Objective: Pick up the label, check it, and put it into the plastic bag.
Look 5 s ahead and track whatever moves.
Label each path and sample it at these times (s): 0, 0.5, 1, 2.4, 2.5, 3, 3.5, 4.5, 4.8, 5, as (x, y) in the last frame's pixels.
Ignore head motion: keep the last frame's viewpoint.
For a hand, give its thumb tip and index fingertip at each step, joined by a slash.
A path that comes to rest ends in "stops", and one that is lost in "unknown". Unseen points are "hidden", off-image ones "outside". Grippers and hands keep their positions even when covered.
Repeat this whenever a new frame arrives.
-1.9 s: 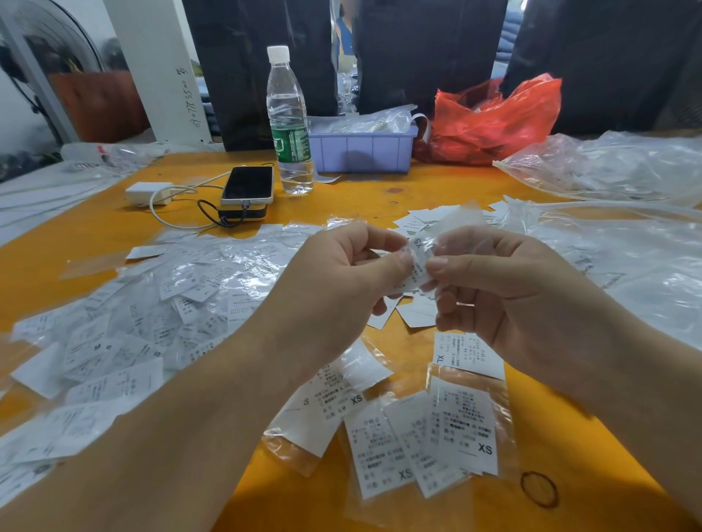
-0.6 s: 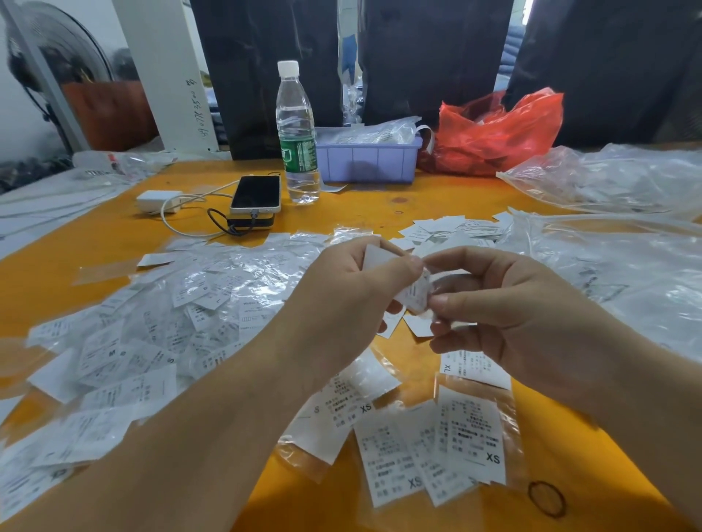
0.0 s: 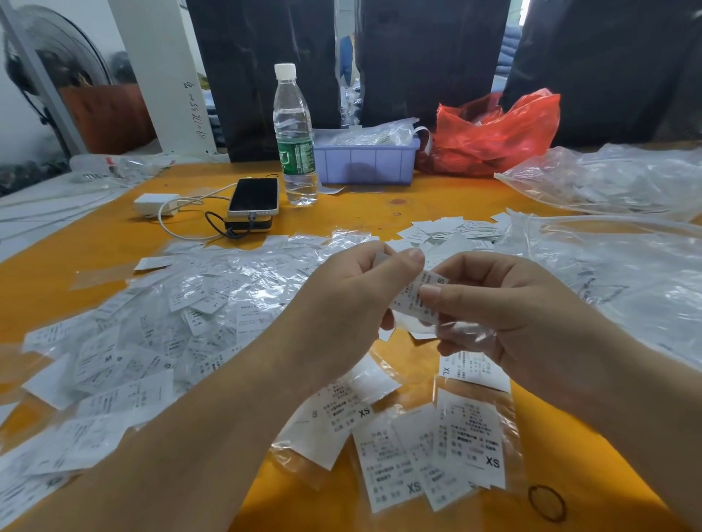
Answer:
white printed label: (415, 294) (432, 313) (435, 328) (414, 365) stops
small clear plastic bag: (434, 310) (432, 315) (435, 330) (414, 369) stops
white size M label: hidden hidden hidden (396, 327) (396, 327) (400, 327) (407, 298) (427, 268) (438, 277) (447, 289)
left hand: (422, 248)/(420, 293) (424, 241)/(445, 282) (408, 314)/(420, 305) (411, 334)/(413, 309) (411, 335)/(414, 311) (406, 328)/(418, 310) (400, 292)/(422, 280) (391, 266)/(432, 271) (425, 273)/(446, 290) (434, 290)/(451, 276)
right hand: (430, 307)/(422, 307) (423, 312)/(412, 312) (418, 311)/(418, 289) (432, 318)/(416, 277) (436, 315)/(417, 285) (419, 316)/(420, 273) (417, 302)/(407, 286) (450, 265)/(433, 270) (450, 270)/(440, 261) (459, 273)/(446, 254)

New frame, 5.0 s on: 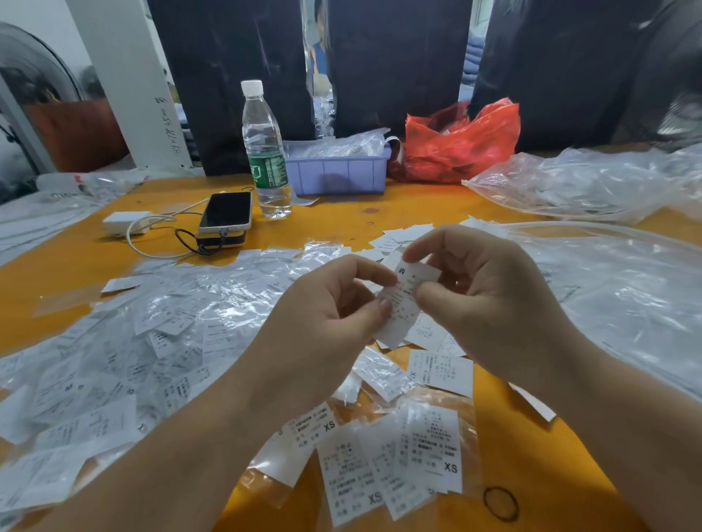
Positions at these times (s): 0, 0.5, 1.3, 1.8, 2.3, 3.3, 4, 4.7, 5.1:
white size M label: (403, 302) (357, 302) (370, 321) (371, 324) (373, 328) (383, 333) (393, 338) (392, 337) (370, 312)
left hand: (391, 303)/(404, 289) (367, 306)/(396, 293) (390, 322)/(410, 315) unknown
right hand: (415, 285)/(400, 268) (429, 288)/(428, 294) (450, 286)/(464, 301) unknown

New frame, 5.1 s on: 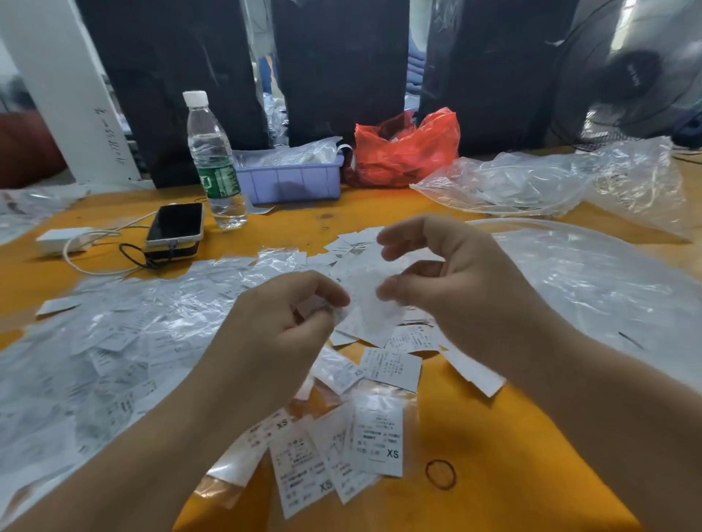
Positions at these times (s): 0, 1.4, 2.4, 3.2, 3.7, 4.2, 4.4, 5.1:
white size M label: (318, 308) (266, 278) (284, 290) (278, 285) (274, 268) (296, 260) (291, 263) (279, 252)
small clear plastic bag: (370, 298) (322, 278) (326, 272) (339, 282) (356, 261) (361, 259) (359, 262) (351, 269)
left hand: (332, 308)/(354, 308) (306, 269)/(301, 278) (325, 287)/(316, 293) (327, 272)/(327, 290) (320, 274)/(309, 249) (293, 273)/(305, 257) (294, 269)/(310, 260) (298, 267)/(295, 252)
right hand: (375, 286)/(372, 239) (357, 286)/(326, 265) (313, 294)/(323, 300) (354, 285)/(347, 274) (353, 252)/(360, 262) (355, 268)/(356, 242) (352, 272)/(348, 241) (344, 281)/(338, 249)

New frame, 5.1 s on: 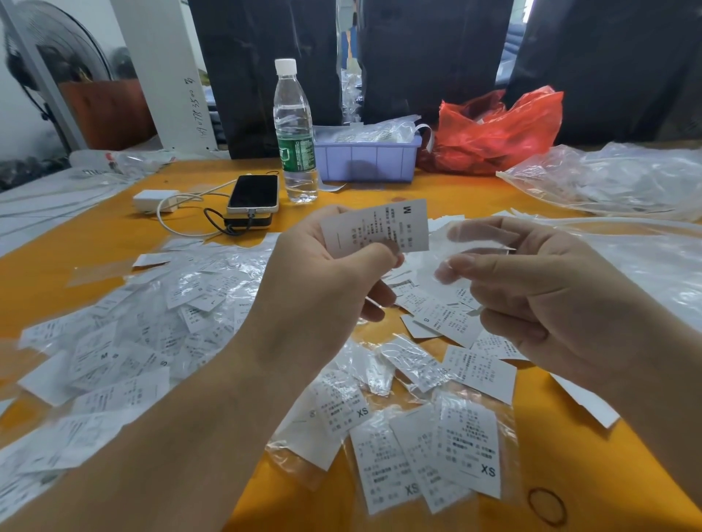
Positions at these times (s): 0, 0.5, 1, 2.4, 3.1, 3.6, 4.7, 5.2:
white size M label: (377, 230) (379, 237) (391, 243) (382, 237) (384, 233) (388, 232) (423, 254) (416, 269)
small clear plastic bag: (455, 258) (456, 256) (454, 256) (458, 246) (463, 248) (464, 254) (434, 304) (419, 304)
left hand: (396, 249)/(396, 232) (398, 254)/(393, 243) (414, 267)/(411, 255) (391, 254)/(410, 246) (395, 249)/(412, 243) (394, 248)/(414, 240) (439, 264)/(436, 276) (436, 279)/(429, 285)
right hand: (451, 270)/(438, 234) (457, 266)/(442, 232) (455, 268)/(441, 230) (456, 266)/(448, 224) (459, 258)/(451, 231) (466, 252)/(490, 261) (424, 302)/(417, 324) (440, 279)/(442, 265)

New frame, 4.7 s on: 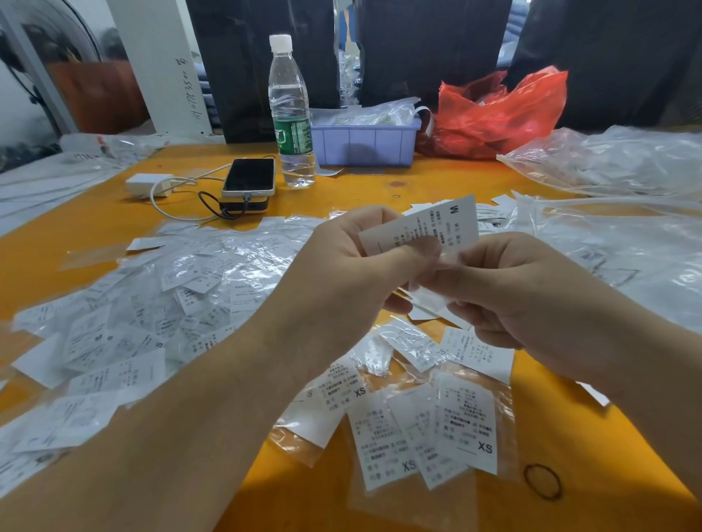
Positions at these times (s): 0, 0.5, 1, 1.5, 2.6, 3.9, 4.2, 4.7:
white size M label: (422, 231) (415, 248) (448, 199) (445, 208) (443, 213) (458, 198) (458, 198) (409, 264)
small clear plastic bag: (433, 283) (417, 283) (408, 269) (407, 269) (417, 268) (423, 278) (424, 277) (377, 270)
left hand: (438, 242)/(436, 254) (435, 259)/(428, 264) (410, 234)/(407, 220) (402, 226)/(412, 223) (419, 232)/(426, 244) (433, 241)/(425, 275) (424, 244)/(428, 269) (392, 224)/(426, 246)
right hand: (423, 279)/(416, 304) (440, 256)/(442, 243) (472, 225)/(464, 235) (454, 251)/(439, 250) (446, 264)/(423, 263) (449, 233)/(442, 236) (457, 236)/(442, 241) (423, 309)/(394, 297)

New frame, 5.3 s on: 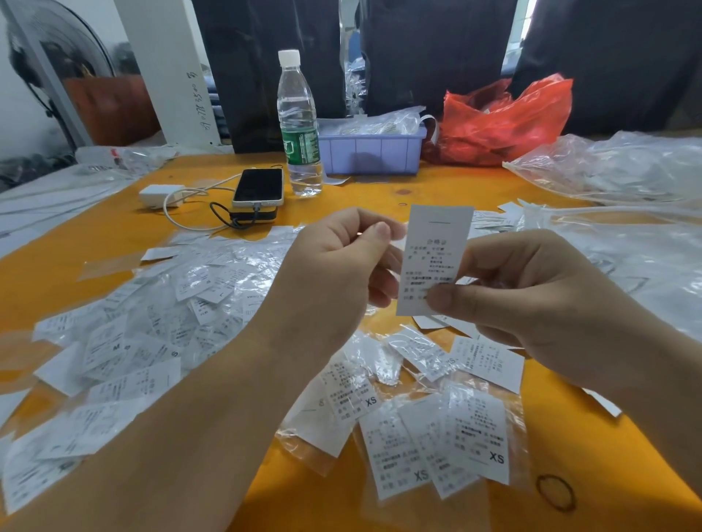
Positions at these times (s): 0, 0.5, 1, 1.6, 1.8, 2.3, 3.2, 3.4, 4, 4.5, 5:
white size M label: (433, 260) (450, 234) (487, 196) (475, 213) (466, 219) (462, 228) (459, 230) (461, 232) (428, 219) (404, 237) (424, 249)
small clear plastic bag: (399, 247) (407, 236) (443, 281) (439, 292) (443, 296) (444, 295) (437, 292) (436, 293) (434, 292) (434, 298) (450, 300)
left hand: (380, 224)/(409, 241) (407, 241)/(418, 264) (444, 270)/(439, 295) (445, 269)/(440, 294) (450, 270)/(442, 292) (446, 266)/(444, 290) (445, 258)/(441, 281) (444, 252)/(438, 281) (430, 244)/(428, 264) (401, 221)/(421, 239) (423, 239)/(432, 255)
right hand: (443, 305)/(411, 294) (437, 299)/(418, 273) (469, 236)/(461, 244) (471, 248)/(460, 265) (454, 252)/(451, 266) (459, 248)/(463, 262) (465, 262)/(449, 273) (464, 268)/(439, 270) (449, 285)/(442, 299) (442, 279)/(441, 296) (451, 263)/(443, 282)

